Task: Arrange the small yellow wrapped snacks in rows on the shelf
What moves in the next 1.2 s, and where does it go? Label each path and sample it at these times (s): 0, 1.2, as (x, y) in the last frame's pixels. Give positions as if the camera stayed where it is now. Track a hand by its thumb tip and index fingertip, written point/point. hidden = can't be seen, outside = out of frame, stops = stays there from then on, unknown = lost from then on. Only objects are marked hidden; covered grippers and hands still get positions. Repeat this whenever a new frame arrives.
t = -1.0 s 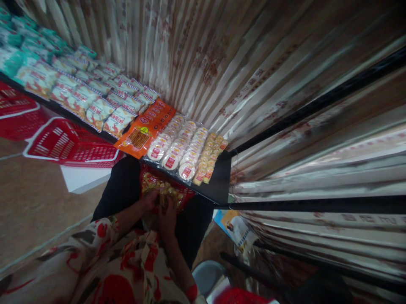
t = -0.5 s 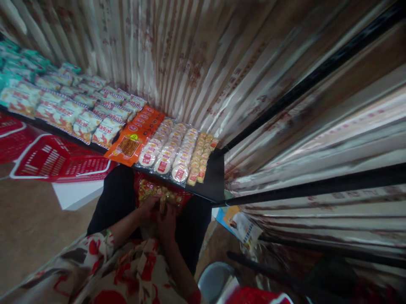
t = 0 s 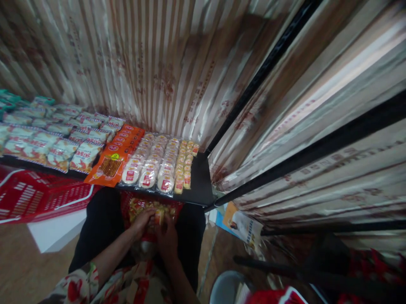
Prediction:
small yellow wrapped snack: (160, 217) (195, 199)
left hand: (159, 212)/(156, 211) (194, 196)/(192, 196)
right hand: (160, 225)/(163, 215) (196, 205)/(197, 198)

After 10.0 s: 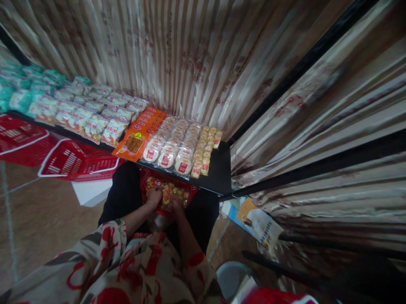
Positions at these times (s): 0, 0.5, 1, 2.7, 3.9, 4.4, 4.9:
small yellow wrapped snack: hidden (166, 196) (165, 196) (158, 199) (172, 190) (178, 188) (199, 186)

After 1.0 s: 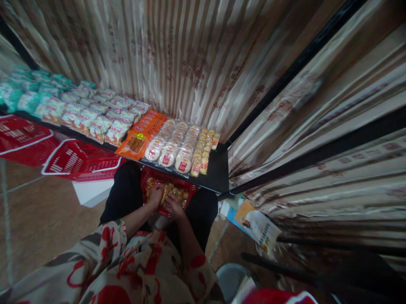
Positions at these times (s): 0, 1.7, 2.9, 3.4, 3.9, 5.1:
small yellow wrapped snack: (165, 194) (158, 196) (172, 188) (178, 186) (198, 183) (221, 175)
right hand: (164, 197)/(166, 195) (169, 195)/(167, 190) (173, 191)/(168, 190) (180, 188)/(175, 186) (201, 186)/(198, 181) (221, 178)/(224, 175)

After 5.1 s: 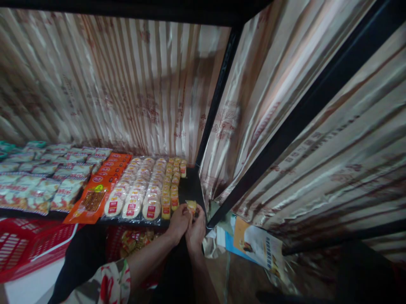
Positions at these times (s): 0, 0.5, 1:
small yellow wrapped snack: (191, 208) (191, 204) (192, 197)
left hand: (189, 214)/(193, 207) (191, 211)/(194, 204) (193, 200)/(195, 197)
right hand: (192, 212)/(196, 205) (191, 212)/(196, 202) (192, 205)/(196, 195)

